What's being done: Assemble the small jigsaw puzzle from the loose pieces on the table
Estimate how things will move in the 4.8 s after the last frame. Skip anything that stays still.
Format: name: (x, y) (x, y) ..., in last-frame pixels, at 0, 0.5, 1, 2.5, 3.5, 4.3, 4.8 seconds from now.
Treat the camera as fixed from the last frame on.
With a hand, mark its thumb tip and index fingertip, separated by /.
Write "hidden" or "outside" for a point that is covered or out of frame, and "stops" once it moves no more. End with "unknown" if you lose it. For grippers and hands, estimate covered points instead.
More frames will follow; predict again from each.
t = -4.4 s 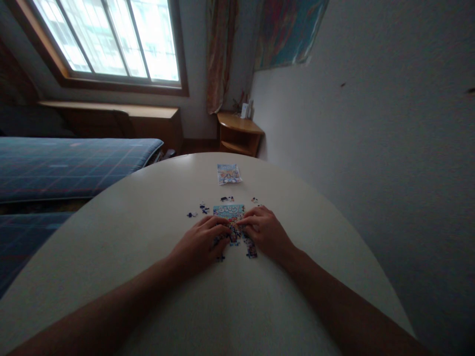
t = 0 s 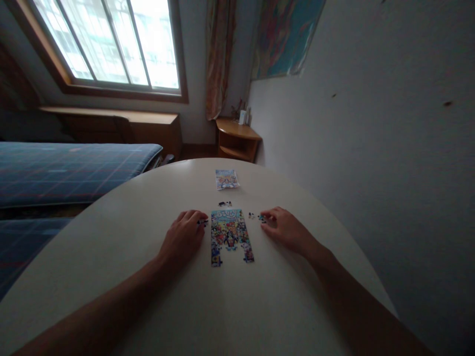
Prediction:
light blue puzzle piece: (263, 220) (262, 223) (261, 223) (257, 222) (228, 232) stops
left hand: (200, 225)/(207, 219) (204, 223)/(207, 219) (221, 239)/(228, 233) (219, 239)/(228, 235) (227, 237)/(226, 229) (226, 237)/(230, 231) (227, 238)/(225, 234)
right hand: (263, 224)/(260, 216) (262, 224)/(259, 221) (259, 224)/(258, 221) (259, 226)/(256, 221) (232, 234)/(230, 230) (234, 239)/(230, 229) (233, 240)/(233, 231)

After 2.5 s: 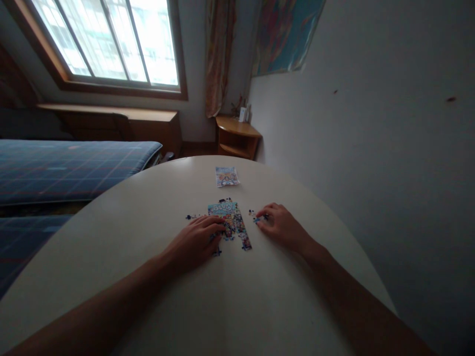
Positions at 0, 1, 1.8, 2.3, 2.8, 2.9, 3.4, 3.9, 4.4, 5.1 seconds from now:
light blue puzzle piece: (258, 220) (228, 229) (230, 232) (230, 232) (231, 232) (232, 233) (232, 234) stops
right hand: (259, 223)/(256, 218) (232, 230)/(230, 227) (234, 236)/(230, 226) (233, 236)/(233, 228) (235, 234)/(231, 227) (235, 234)/(230, 228) (236, 235)/(232, 229) (234, 240)/(237, 233) stops

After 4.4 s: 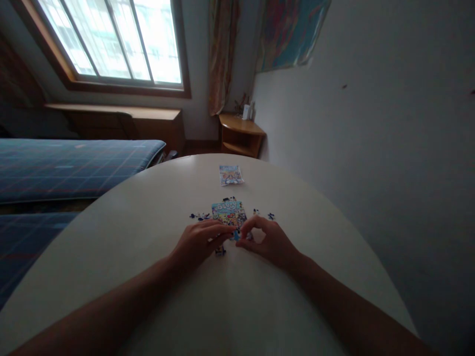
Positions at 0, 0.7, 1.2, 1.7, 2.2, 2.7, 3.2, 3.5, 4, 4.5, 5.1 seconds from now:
left hand: (231, 235)/(237, 230) (230, 236)/(233, 234) (228, 237)/(235, 232) (231, 242)/(236, 234) (232, 244)/(236, 239) (232, 240)/(229, 235) (231, 244)/(234, 240) (226, 239)/(232, 232) stops
right hand: (236, 243)/(242, 234) (236, 242)/(243, 236) (239, 242)/(240, 237) (242, 237)/(236, 238) (239, 235)/(237, 230) (239, 240)/(237, 231) (241, 244)/(238, 239) (241, 246)/(238, 240) stops

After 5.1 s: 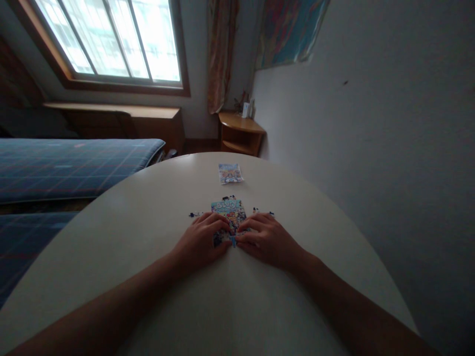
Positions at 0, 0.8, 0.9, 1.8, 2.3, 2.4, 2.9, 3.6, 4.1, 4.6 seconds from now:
partly assembled jigsaw puzzle: (232, 222) (233, 227) (233, 228) stops
light blue puzzle piece: (233, 241) (234, 250) stops
white and black puzzle piece: (255, 210) (255, 210) (255, 210) (262, 210) (267, 210) stops
dark blue puzzle piece: (272, 214) (272, 214) (272, 214) (273, 213) hidden hidden hidden (279, 207) (279, 207) (274, 208)
navy and white puzzle piece: (192, 215) (192, 215) (192, 215) hidden hidden hidden (191, 215) (192, 215) (192, 213) (203, 213)
left hand: (226, 241)/(232, 232) (228, 243)/(233, 240) (230, 243)/(233, 243) (204, 218)/(207, 214) (200, 222)/(203, 213) (198, 222)/(198, 212) (191, 215)/(195, 214) (191, 215)/(192, 213) (191, 215)/(193, 213) (204, 215)/(208, 212)
right hand: (238, 242)/(238, 242) (239, 248)/(236, 249) (241, 241)/(236, 239) (264, 212)/(259, 211) (272, 209)/(272, 208) (272, 208)/(271, 208) (272, 208)/(269, 207) (273, 208)/(269, 206) (274, 207)/(269, 205) (249, 238)/(242, 223)

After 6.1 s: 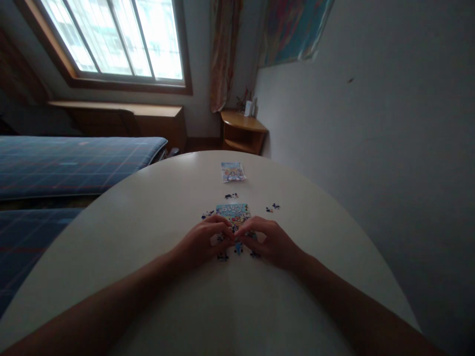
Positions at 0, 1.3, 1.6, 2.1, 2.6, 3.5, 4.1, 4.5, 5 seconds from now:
navy and white puzzle piece: (235, 234) (235, 236) (234, 236) (235, 238) (234, 239) (243, 243) stops
left hand: (233, 241)/(234, 241) (232, 242)/(233, 243) (233, 243)/(232, 245) (232, 247)/(235, 249) (232, 244)/(234, 246) (231, 251)/(240, 233) (232, 248)/(239, 235) stops
right hand: (239, 239)/(235, 237) (239, 240)/(234, 239) (237, 241)/(237, 239) (238, 243)/(236, 242) (238, 243)/(236, 242) (247, 245)/(244, 244) (246, 247)/(242, 246) (245, 246)/(242, 247) (246, 246)/(243, 243)

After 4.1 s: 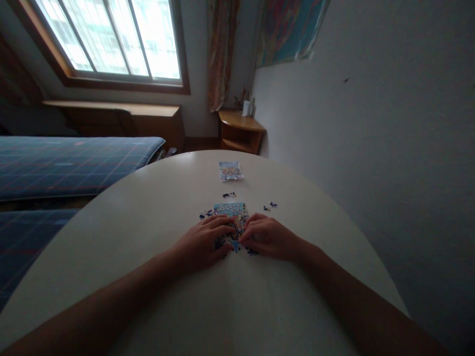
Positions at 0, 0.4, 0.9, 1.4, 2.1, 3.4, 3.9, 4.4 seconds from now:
left hand: (230, 246)/(237, 233) (229, 246)/(237, 233) (229, 246)/(237, 233) (229, 246)/(237, 233) (229, 246)/(236, 233) (229, 246)/(238, 232) (230, 253)/(243, 242) (230, 258)/(245, 254)
right hand: (244, 245)/(239, 244) (243, 244)/(240, 245) (243, 244)/(241, 241) (246, 251)/(245, 243) (243, 249)/(244, 243) (244, 241)/(239, 229) (250, 233)/(241, 225) (255, 241)/(241, 227)

